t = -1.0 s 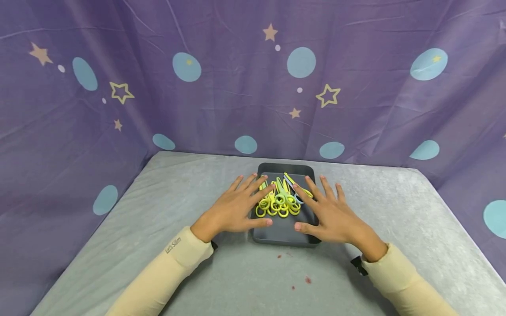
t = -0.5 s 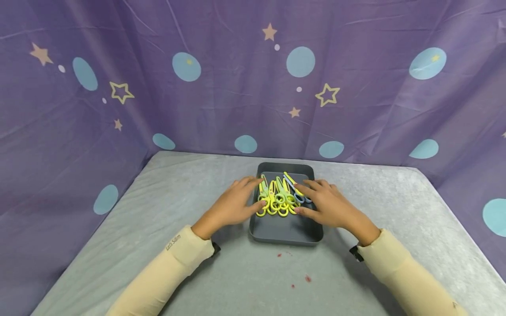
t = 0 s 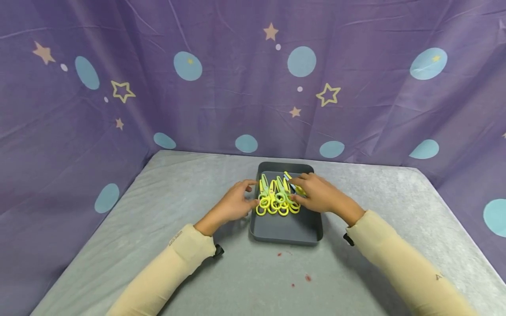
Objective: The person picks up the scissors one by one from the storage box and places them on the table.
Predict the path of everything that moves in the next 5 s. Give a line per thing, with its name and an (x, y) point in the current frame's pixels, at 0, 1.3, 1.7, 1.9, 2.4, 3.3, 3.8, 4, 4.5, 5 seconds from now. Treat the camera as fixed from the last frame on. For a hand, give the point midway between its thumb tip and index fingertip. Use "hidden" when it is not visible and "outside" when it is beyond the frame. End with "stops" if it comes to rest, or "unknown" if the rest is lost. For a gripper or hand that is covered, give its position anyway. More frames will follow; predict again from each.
light green scissors: (282, 191) (280, 190) (279, 190) (279, 187) (279, 178) (309, 160) (325, 162) (328, 165) (328, 173) (328, 175)
right hand: (283, 190) (269, 195) (270, 194) (270, 192) (273, 185) (303, 170) (319, 171) (321, 173) (320, 178) (319, 180)

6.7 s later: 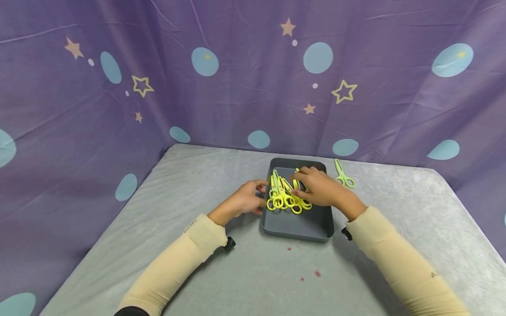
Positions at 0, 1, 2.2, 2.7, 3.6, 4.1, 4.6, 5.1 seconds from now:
yellow scissors: (283, 193) (284, 194) (285, 190) (287, 184) (311, 165) (335, 157) (353, 162) (363, 167)
right hand: (284, 188) (273, 200) (282, 199) (285, 194) (305, 175) (327, 167) (343, 168) (352, 173)

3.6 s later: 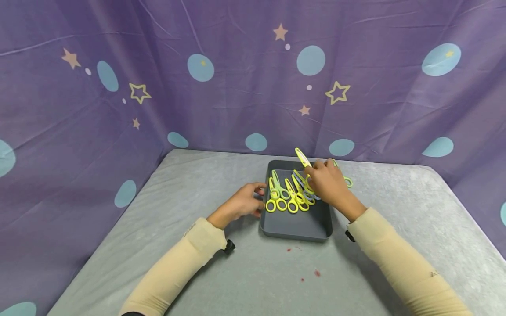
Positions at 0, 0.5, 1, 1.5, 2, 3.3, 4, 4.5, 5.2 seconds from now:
yellow scissors: (307, 166) (329, 157) (347, 161) (358, 166) (359, 173) (353, 174) stops
right hand: (302, 176) (323, 168) (340, 168) (349, 173) (350, 178) (343, 176) (317, 175) (298, 183) (286, 197)

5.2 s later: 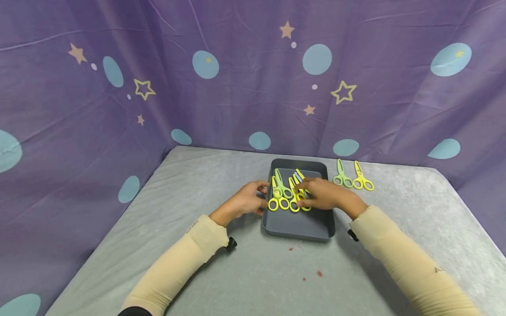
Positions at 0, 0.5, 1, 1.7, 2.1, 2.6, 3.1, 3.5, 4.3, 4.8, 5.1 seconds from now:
yellow scissors: (302, 176) (294, 185) (297, 185) (296, 184) (296, 183) (296, 176) (305, 168) (322, 160) (359, 160) (375, 165) (381, 171)
right hand: (289, 197) (278, 199) (284, 190) (286, 189) (288, 189) (288, 184) (298, 176) (315, 170) (349, 170) (365, 173) (371, 177)

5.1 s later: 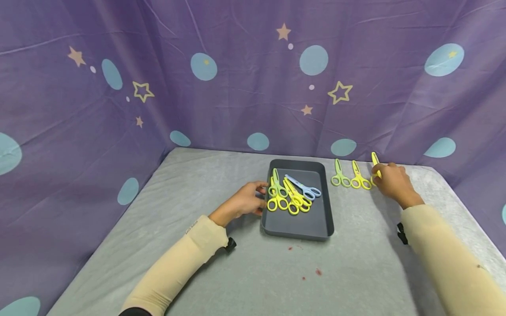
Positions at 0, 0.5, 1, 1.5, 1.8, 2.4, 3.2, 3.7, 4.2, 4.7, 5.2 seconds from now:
right hand: (368, 176) (369, 182) (368, 183) (368, 181) (362, 177) (342, 172) (309, 184) (294, 192) (288, 198) (283, 203) (284, 201)

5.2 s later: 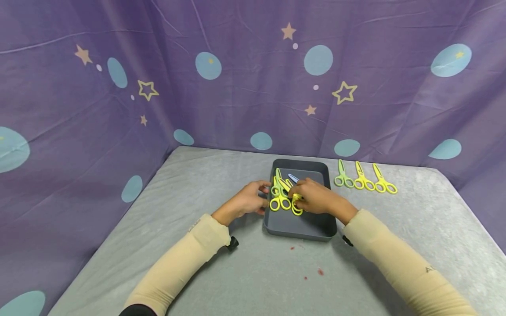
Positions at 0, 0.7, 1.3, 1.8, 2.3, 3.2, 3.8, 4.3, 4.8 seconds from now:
yellow scissors: (293, 193) (290, 192) (294, 185) (305, 175) (322, 164) (362, 161) (387, 163) (400, 168) (405, 177)
right hand: (287, 200) (285, 200) (289, 192) (299, 184) (317, 175) (355, 170) (377, 171) (391, 175) (396, 183)

